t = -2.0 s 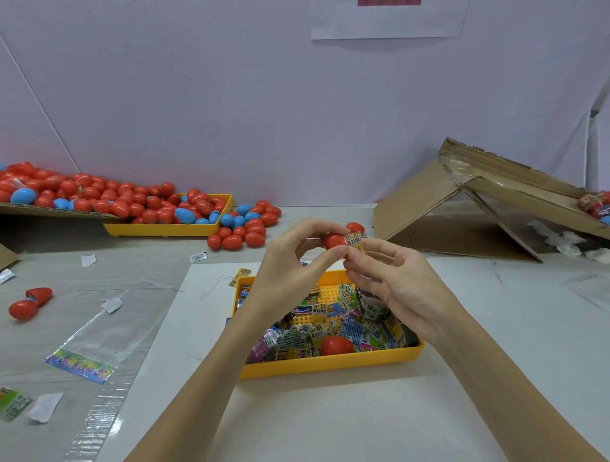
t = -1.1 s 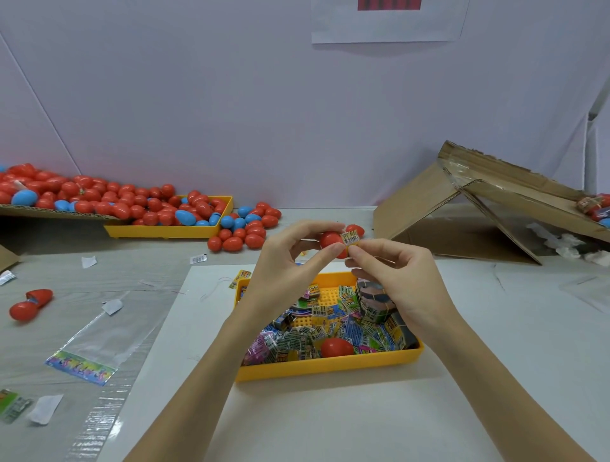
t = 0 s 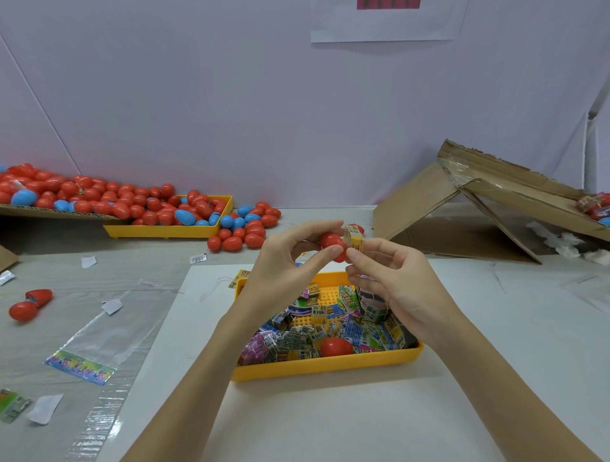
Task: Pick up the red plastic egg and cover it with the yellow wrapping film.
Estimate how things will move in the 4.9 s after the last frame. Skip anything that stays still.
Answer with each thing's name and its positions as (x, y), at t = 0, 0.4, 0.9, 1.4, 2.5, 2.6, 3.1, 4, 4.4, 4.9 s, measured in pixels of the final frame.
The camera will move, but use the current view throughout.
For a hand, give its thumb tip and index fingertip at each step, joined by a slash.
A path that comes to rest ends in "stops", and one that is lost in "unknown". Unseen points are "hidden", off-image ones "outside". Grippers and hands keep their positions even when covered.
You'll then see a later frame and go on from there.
red plastic egg: (333, 245) (330, 246) (330, 247) (327, 245) (337, 250) (341, 251) (351, 245) (350, 253) (352, 254) (376, 233)
yellow wrapping film: (354, 237) (350, 242) (349, 243) (346, 243) (351, 257) (355, 262) (353, 258) (349, 251) (352, 252) (369, 229)
left hand: (335, 249)/(338, 218) (333, 248)/(337, 219) (333, 248)/(340, 227) (331, 245)/(333, 229) (341, 261)/(348, 227) (344, 263)/(350, 227) (342, 252)/(354, 220) (349, 258)/(357, 226) (347, 259)/(353, 229) (336, 243)/(343, 222)
right hand: (352, 249)/(347, 244) (354, 251)/(348, 254) (352, 252)/(346, 259) (354, 249)/(346, 247) (349, 247)/(330, 253) (350, 247)/(331, 256) (355, 242)/(331, 246) (357, 237)/(332, 245) (357, 237)/(334, 239) (363, 228)/(362, 219)

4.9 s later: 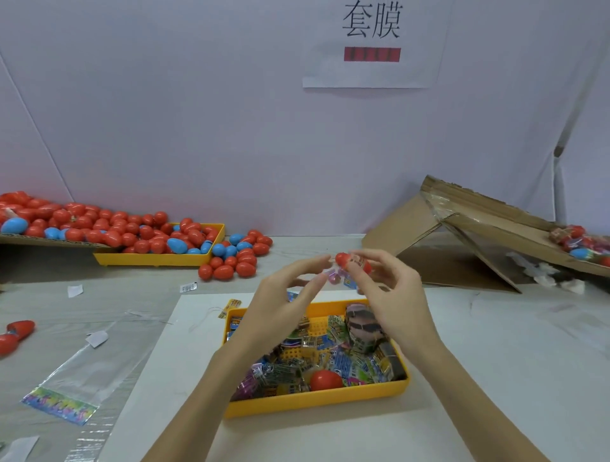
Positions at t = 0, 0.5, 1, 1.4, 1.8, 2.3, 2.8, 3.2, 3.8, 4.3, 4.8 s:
red plastic egg: (363, 267) (433, 249) (504, 232) hidden hidden hidden hidden hidden hidden hidden hidden
red plastic egg: (260, 249) (260, 249) (260, 249) (261, 248) (311, 270) (321, 289) (283, 267) (297, 270) (297, 292) (290, 286) (313, 285)
yellow wrapping film: hidden hidden hidden hidden hidden hidden hidden (318, 298) (328, 299) (324, 289) (349, 277)
left hand: (325, 276)/(332, 255) (281, 278)/(284, 277) (276, 281)/(280, 281) (268, 280)/(274, 281) (317, 286)/(310, 256) (330, 299)/(327, 277) (292, 258)/(303, 249) (296, 269)/(302, 251) (329, 286)/(328, 291) (323, 275)/(319, 287) (329, 291)/(314, 276)
right hand: (351, 261)/(350, 252) (435, 205)/(430, 192) (280, 252)/(261, 231) (261, 252)/(258, 242) (303, 270)/(300, 256) (326, 275)/(310, 297) (300, 344)/(306, 334) (328, 289)/(326, 282) (334, 287)/(319, 282) (331, 282)/(325, 276) (356, 264)/(354, 257)

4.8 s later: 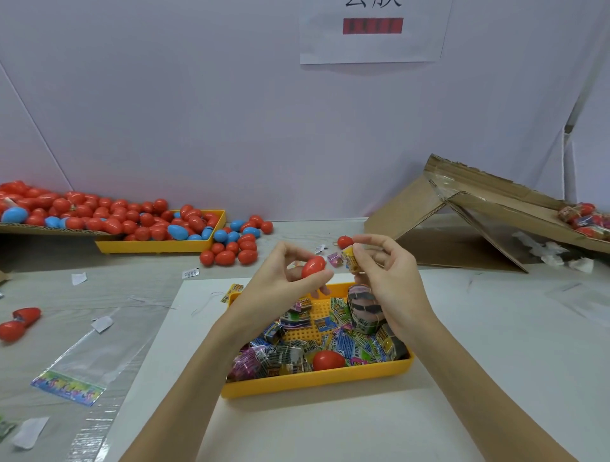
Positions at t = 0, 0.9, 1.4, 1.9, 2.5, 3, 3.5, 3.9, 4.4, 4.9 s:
red plastic egg: (314, 267) (329, 273) (329, 275) (326, 273) (304, 274) (294, 271) (287, 269) stops
yellow wrapping film: (351, 258) (341, 263) (343, 263) (340, 259) (346, 268) (333, 264) (326, 262) stops
left hand: (330, 272)/(315, 257) (335, 271)/(337, 259) (335, 272)/(336, 260) (334, 270)/(332, 259) (307, 258)/(320, 270) (328, 262)/(324, 272) (324, 259)/(318, 263) (322, 261)/(318, 264) (315, 253)/(319, 263) (320, 260)/(315, 266)
right hand: (357, 245)/(355, 238) (345, 248)/(346, 236) (348, 248)/(345, 239) (344, 248)/(350, 243) (344, 255)/(344, 243) (339, 251)/(337, 248) (329, 263)/(332, 258) (329, 262)/(331, 257) (331, 261)/(335, 255) (327, 267)/(331, 261)

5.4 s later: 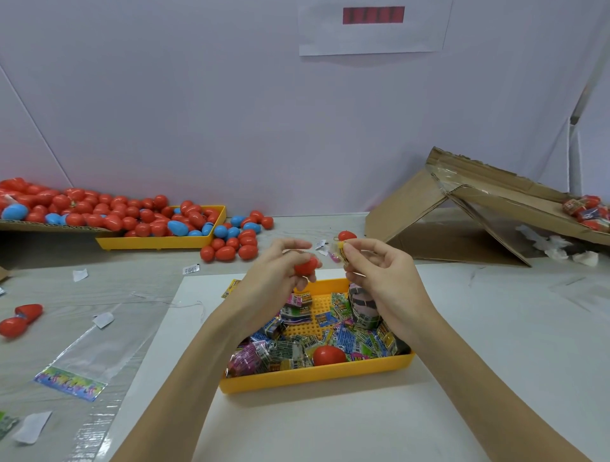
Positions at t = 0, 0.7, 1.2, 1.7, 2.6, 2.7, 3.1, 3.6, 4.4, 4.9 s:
red plastic egg: (306, 266) (320, 262) (318, 261) (316, 261) (313, 253) (315, 252) (326, 255) (330, 256) (332, 250) (428, 165)
yellow wrapping film: (341, 250) (333, 253) (332, 253) (331, 257) (328, 249) (330, 249) hidden hidden hidden (421, 164)
left hand: (310, 255)/(313, 248) (330, 264)/(327, 244) (330, 262)/(328, 249) (332, 265)/(326, 252) (331, 260)/(323, 241) (330, 259)/(324, 238) (333, 264)/(334, 229) (331, 263)/(340, 225) (329, 258)/(337, 227) (291, 251)/(297, 248)
right hand: (347, 244)/(344, 242) (341, 247)/(340, 245) (341, 247)/(336, 247) (340, 246)/(335, 255) (335, 261)/(324, 257) (336, 258)/(327, 252) (335, 255)/(320, 258) (333, 252)/(321, 258) (335, 245)/(317, 256) (418, 173)/(423, 151)

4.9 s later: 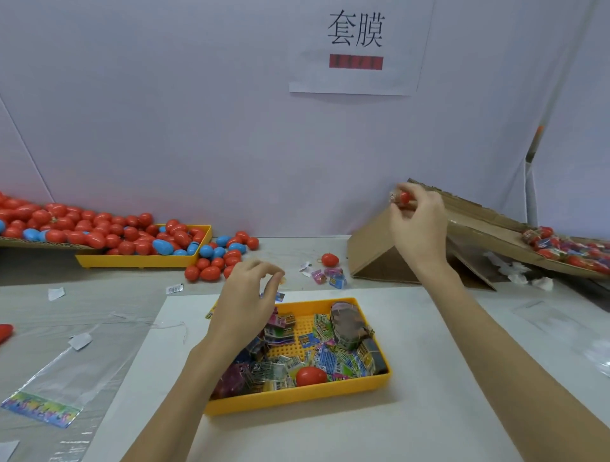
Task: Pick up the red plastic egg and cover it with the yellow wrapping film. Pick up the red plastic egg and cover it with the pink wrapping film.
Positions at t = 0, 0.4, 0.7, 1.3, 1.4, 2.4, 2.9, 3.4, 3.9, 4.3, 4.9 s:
red plastic egg: (403, 198) (460, 212) hidden hidden hidden hidden hidden hidden hidden hidden hidden
yellow wrapping film: (396, 197) (465, 211) hidden hidden hidden hidden hidden hidden hidden hidden hidden
red plastic egg: (253, 243) (253, 243) (253, 243) (276, 253) (287, 259) (274, 275) (274, 275) (268, 269) (301, 276) (312, 288) (311, 287)
pink wrapping film: hidden hidden hidden hidden hidden (275, 322) (276, 319) (289, 304) (326, 275) stops
left hand: (276, 274)/(282, 271) (273, 288)/(273, 288) (275, 290)/(273, 292) (276, 281)/(269, 262) (289, 284)/(282, 251) (287, 266)/(282, 275) (281, 270)/(284, 270) (275, 264)/(286, 258) (299, 276)/(308, 266) (313, 293)/(315, 263) (310, 288)/(319, 267)
right hand: (394, 204)/(399, 185) (366, 225)/(361, 208) (271, 261)/(247, 234) (272, 259)/(273, 249) (283, 261)/(279, 256) (299, 334)/(304, 334) (284, 320)/(279, 302) (300, 299)/(295, 302) (334, 268)/(324, 277) (337, 273)/(330, 270) (333, 275)/(322, 281)

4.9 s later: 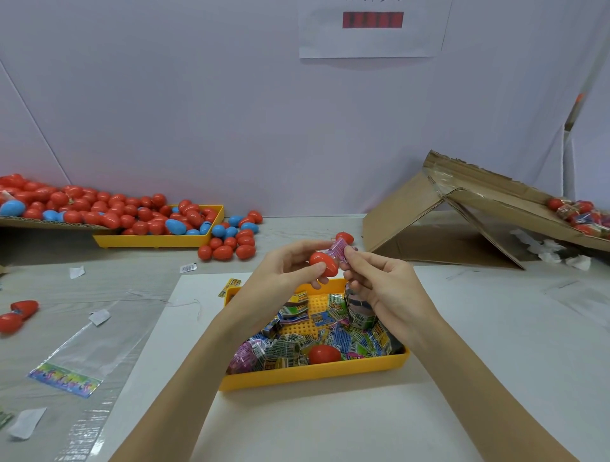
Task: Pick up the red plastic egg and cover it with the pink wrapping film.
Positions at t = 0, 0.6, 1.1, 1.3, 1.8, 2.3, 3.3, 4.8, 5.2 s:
left hand: (323, 265)/(332, 243) (323, 266)/(331, 248) (321, 258)/(324, 251) (321, 261)/(323, 252) (324, 263)/(324, 255) (325, 266)/(326, 256) (324, 275)/(333, 251) (322, 268)/(325, 248) (320, 265)/(327, 245)
right hand: (347, 251)/(336, 258) (341, 256)/(332, 264) (353, 240)/(342, 243) (347, 244)/(346, 244) (341, 253)/(345, 258) (340, 255)/(336, 259) (342, 256)/(337, 264) (346, 254)/(334, 258) (345, 257)/(334, 260)

